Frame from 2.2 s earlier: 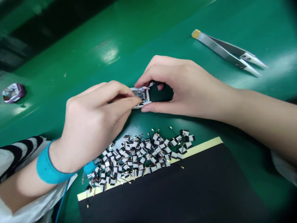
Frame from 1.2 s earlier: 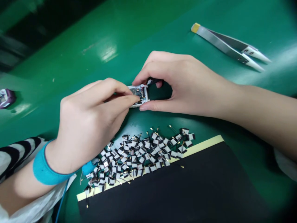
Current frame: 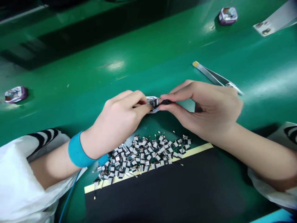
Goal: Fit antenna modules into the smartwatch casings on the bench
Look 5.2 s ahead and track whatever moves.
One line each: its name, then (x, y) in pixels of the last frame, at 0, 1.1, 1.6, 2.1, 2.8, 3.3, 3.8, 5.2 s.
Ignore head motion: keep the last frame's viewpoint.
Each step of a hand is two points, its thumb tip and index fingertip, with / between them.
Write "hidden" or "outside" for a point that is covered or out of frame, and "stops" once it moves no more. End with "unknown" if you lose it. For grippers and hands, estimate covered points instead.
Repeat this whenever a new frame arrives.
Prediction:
white smartwatch casing: (152, 104) (143, 113) (156, 106) hidden hidden hidden hidden (145, 113)
black pry tool: (165, 102) (163, 103) (181, 85) hidden hidden hidden hidden hidden
left hand: (145, 108)/(145, 112) (150, 109)/(147, 114) (148, 108)/(151, 106) (134, 106)/(156, 80) (150, 120)/(157, 80) (152, 124)/(157, 81) (152, 120)/(151, 83) (149, 119)/(146, 88)
right hand: (164, 103)/(167, 105) (160, 105)/(171, 111) (177, 88)/(189, 88) (159, 105)/(159, 104) (160, 105)/(158, 105) (150, 103)/(155, 108) (156, 99)/(154, 103) (149, 104)/(149, 107)

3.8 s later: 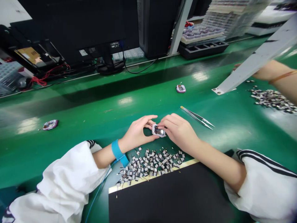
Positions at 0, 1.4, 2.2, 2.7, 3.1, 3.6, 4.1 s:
white smartwatch casing: (159, 131) (155, 131) (155, 131) (153, 132) (144, 115) (101, 110) (101, 110)
purple smartwatch casing: (181, 89) (181, 89) (181, 89) (181, 89) (181, 89) (166, 95) (157, 133)
left hand: (160, 138)/(159, 118) (157, 138)/(156, 120) (156, 140)/(155, 120) (151, 134)/(154, 120) (145, 119)/(140, 105) (139, 141)/(141, 136) (139, 147)/(140, 144)
right hand: (161, 126)/(160, 128) (158, 129)/(157, 130) (154, 125)/(155, 126) (150, 128)/(153, 127) (165, 109)/(157, 110) (168, 95)/(162, 94) (161, 137)/(159, 130)

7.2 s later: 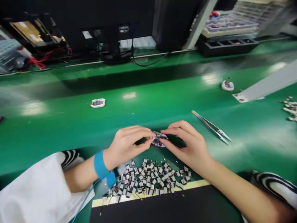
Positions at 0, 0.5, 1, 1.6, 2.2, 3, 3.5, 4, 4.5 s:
black pry tool: hidden hidden hidden (175, 133) (170, 138) stops
small antenna module: (154, 138) (159, 140) (161, 142) (159, 140) (158, 141) (161, 141) stops
left hand: (152, 139)/(156, 136) (157, 143)/(162, 137) (158, 145)/(161, 143) (157, 143)/(161, 144) (156, 141)/(157, 143) (159, 144)/(159, 141) stops
right hand: (163, 138)/(162, 132) (165, 141)/(163, 140) (167, 142)/(165, 141) (164, 135)/(160, 131) (158, 147)/(155, 131) (159, 146)/(157, 132) stops

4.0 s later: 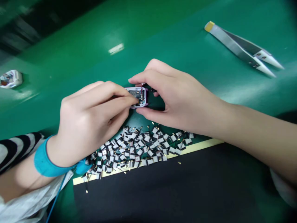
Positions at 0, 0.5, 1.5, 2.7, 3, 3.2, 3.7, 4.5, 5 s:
purple smartwatch casing: (137, 97) (137, 98) (136, 98) (135, 99) (135, 101) (135, 101) (132, 101) (125, 100) (125, 108)
black pry tool: (151, 89) (151, 89) (157, 84) (137, 97) (139, 100) (145, 99) (145, 99) (182, 45) (139, 103)
left hand: (133, 107)/(138, 102) (131, 106)/(140, 101) (132, 106)/(138, 104) (126, 108)/(131, 109) (129, 109)/(132, 108) (131, 108)/(132, 108) (128, 106)/(132, 106) (128, 115)/(137, 81) (129, 122)/(131, 66)
right hand: (139, 109)/(134, 91) (140, 109)/(132, 90) (142, 102)/(134, 80) (137, 104)/(134, 107) (138, 105)/(139, 107) (139, 104)/(143, 104) (139, 103)/(153, 108) (164, 58)/(168, 61) (135, 107)/(136, 106)

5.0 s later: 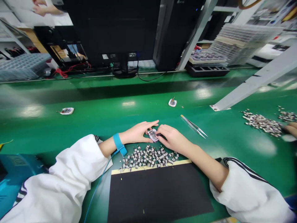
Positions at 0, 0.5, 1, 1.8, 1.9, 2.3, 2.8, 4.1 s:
purple smartwatch casing: (153, 135) (155, 132) (156, 134) (154, 130) (154, 131) (153, 131) (151, 130) (123, 108)
white smartwatch casing: (173, 103) (173, 103) (173, 103) (173, 103) (173, 103) (173, 103) (173, 103) (154, 129)
left hand: (154, 141)/(160, 122) (157, 140)/(158, 120) (158, 140)/(159, 121) (157, 137)/(155, 120) (156, 137)/(154, 121) (156, 138)/(154, 122) (155, 138)/(154, 122) (151, 146)/(153, 142)
right hand: (158, 136)/(157, 136) (158, 130)/(157, 132) (156, 129)/(155, 132) (155, 127)/(156, 130) (155, 129)/(155, 131) (155, 129)/(153, 129) (154, 128)/(154, 130) (155, 136)/(156, 129)

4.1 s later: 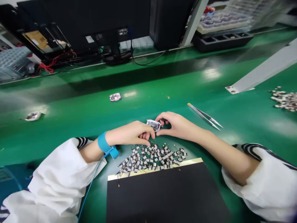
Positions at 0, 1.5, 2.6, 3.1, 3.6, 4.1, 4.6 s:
white smartwatch casing: (154, 126) (175, 118) (171, 124) (170, 125) (168, 126) stops
left hand: (152, 146)/(154, 140) (156, 128)/(159, 129) stops

